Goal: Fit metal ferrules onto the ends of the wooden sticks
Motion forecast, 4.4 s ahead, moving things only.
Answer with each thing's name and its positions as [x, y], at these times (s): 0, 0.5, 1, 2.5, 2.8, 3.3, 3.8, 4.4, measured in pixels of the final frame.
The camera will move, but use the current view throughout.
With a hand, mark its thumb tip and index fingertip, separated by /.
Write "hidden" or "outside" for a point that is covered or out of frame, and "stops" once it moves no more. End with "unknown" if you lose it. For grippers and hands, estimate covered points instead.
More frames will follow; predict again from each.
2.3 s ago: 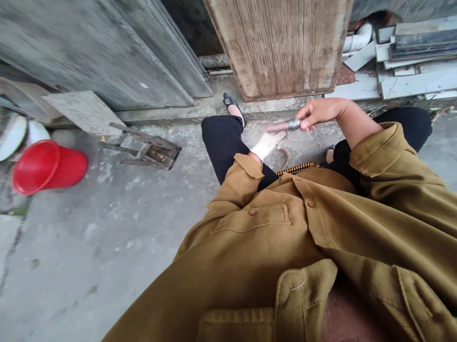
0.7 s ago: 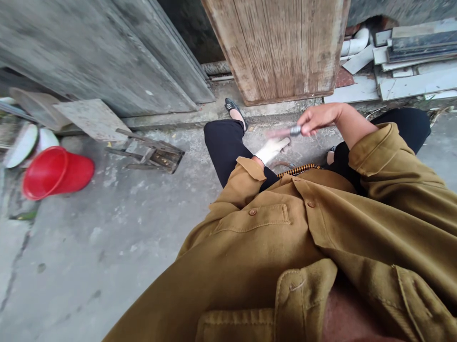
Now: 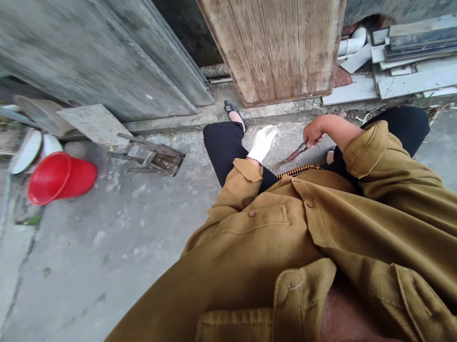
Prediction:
straight wooden stick with metal ferrule: [301, 148] [300, 113] [296, 141] [291, 100] [305, 147] [289, 120] [314, 76] [311, 82]
crooked wooden stick with metal ferrule: [277, 152] [283, 152] [284, 159] [292, 154] [285, 153] [294, 147] [289, 144] [283, 141]
left hand: [277, 129]/[278, 135] [293, 142]/[291, 146] [293, 143]/[290, 144] [295, 144]/[294, 148] [289, 142]/[289, 143] [295, 151]/[297, 138] unknown
right hand: [309, 149]/[314, 148] [296, 115]/[301, 116] [297, 148]/[301, 148] [286, 104]/[290, 108] [308, 149]/[308, 146] [287, 127]/[282, 127] [311, 73]/[310, 79] [311, 76]/[310, 82]

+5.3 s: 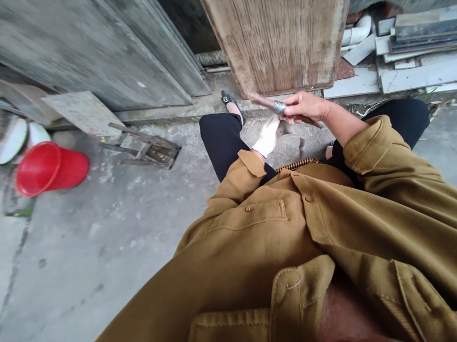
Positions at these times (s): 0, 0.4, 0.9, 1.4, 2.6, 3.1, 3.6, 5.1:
straight wooden stick with metal ferrule: [282, 108] [295, 95] [302, 126] [295, 91] [306, 136] [293, 105] [288, 113] [287, 118]
crooked wooden stick with metal ferrule: [291, 136] [286, 133] [284, 137] [281, 148] [284, 143] [286, 143] [291, 138] [286, 140]
left hand: [280, 110]/[285, 116] [290, 133]/[289, 137] [290, 140]/[289, 142] [294, 133]/[289, 140] [282, 127]/[281, 133] [286, 134]/[287, 139] [292, 138]/[294, 130] [286, 129]/[282, 134]
right hand: [275, 112]/[280, 113] [291, 98]/[299, 102] [306, 132]/[311, 128] [287, 90]/[294, 101] [308, 144]/[320, 135] [290, 114]/[297, 113] [290, 120]/[293, 122] [285, 126]/[298, 126]

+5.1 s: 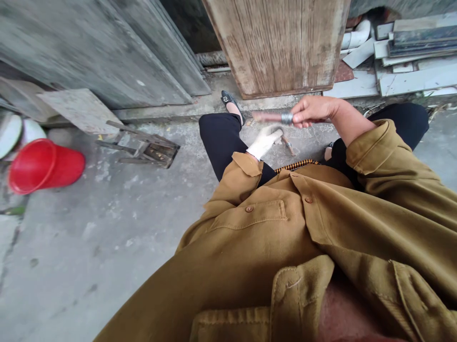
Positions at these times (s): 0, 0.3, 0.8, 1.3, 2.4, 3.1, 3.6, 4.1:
straight wooden stick with metal ferrule: [288, 119] [294, 113] [302, 86] [298, 147] [299, 91] [302, 147] [295, 90] [299, 136]
crooked wooden stick with metal ferrule: [286, 141] [286, 141] [279, 141] [278, 137] [285, 146] [284, 147] [288, 142] [278, 131]
left hand: [286, 130]/[282, 135] [290, 141]/[288, 145] [289, 132]/[285, 140] [285, 131]/[281, 137] [290, 132]/[287, 140] [283, 126]/[279, 133] [294, 142]/[292, 146] [287, 129]/[283, 134]
right hand: [286, 127]/[298, 127] [295, 121]/[301, 121] [292, 84]/[300, 96] [305, 151]/[307, 150] [291, 92]/[302, 98] [307, 151]/[310, 146] [289, 99]/[295, 102] [301, 143]/[304, 139]

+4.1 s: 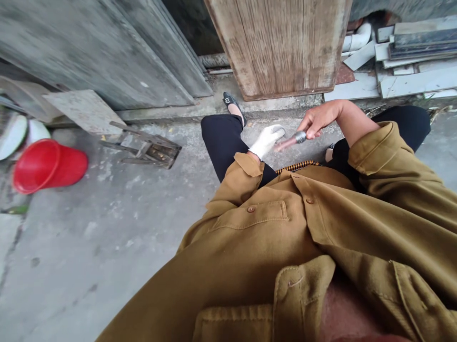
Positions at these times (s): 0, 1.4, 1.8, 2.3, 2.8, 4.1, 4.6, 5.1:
straight wooden stick with metal ferrule: [300, 137] [304, 143] [298, 103] [302, 135] [308, 96] [299, 89] [307, 61] hidden
crooked wooden stick with metal ferrule: [279, 132] [281, 135] [290, 143] [281, 132] [279, 130] [285, 148] [279, 150] [279, 150]
left hand: [288, 130]/[284, 135] [288, 133]/[284, 140] [296, 143]/[295, 148] [291, 132]/[289, 137] [286, 126]/[286, 134] [283, 113]/[284, 119] [277, 111]/[278, 118] [270, 106]/[272, 111]
right hand: [302, 144]/[305, 140] [305, 145]/[310, 139] [296, 111]/[301, 115] [303, 144]/[301, 143] [295, 97]/[308, 101] [300, 98]/[301, 98] [296, 58]/[303, 71] unknown

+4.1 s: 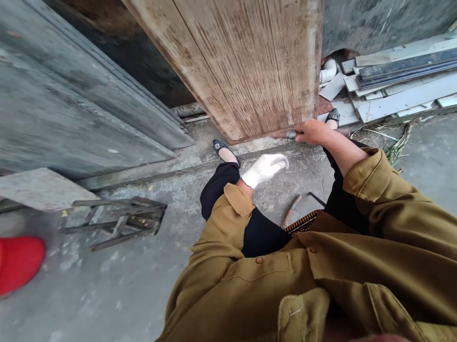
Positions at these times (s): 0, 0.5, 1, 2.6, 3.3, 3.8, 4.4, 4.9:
straight wooden stick with metal ferrule: [293, 134] [300, 116] hidden [290, 138] [290, 124] [291, 174] [288, 136] [290, 167]
crooked wooden stick with metal ferrule: [295, 200] [288, 201] [288, 201] [288, 203] [288, 202] [289, 201] [288, 202] [281, 202]
left hand: [285, 165]/[286, 169] [277, 163]/[279, 167] [269, 158]/[271, 162] [283, 172]/[281, 174] [278, 160]/[277, 164] [279, 167]/[279, 167] [280, 161]/[278, 165] [281, 166]/[279, 168]
right hand: [296, 143]/[297, 141] [289, 116]/[296, 123] unknown

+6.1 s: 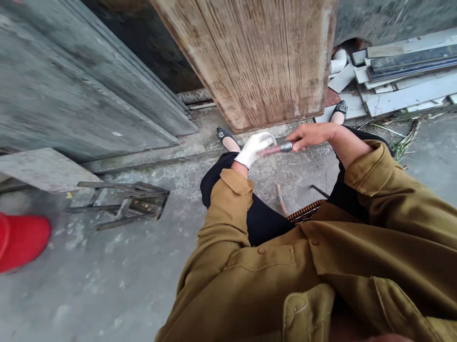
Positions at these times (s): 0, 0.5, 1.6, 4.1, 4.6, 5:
straight wooden stick with metal ferrule: [287, 147] [293, 135] [293, 161] [292, 113] [296, 154] [297, 116]
left hand: [274, 141]/[274, 145] [291, 158]/[287, 162] [281, 151]/[282, 153] [295, 147]/[294, 156] [286, 147]/[282, 151] [283, 139]/[281, 147]
right hand: [292, 149]/[293, 150] [297, 141]/[296, 138] [301, 160]/[300, 164] [288, 119]/[288, 120] [302, 155]/[302, 156] [296, 127]/[296, 130]

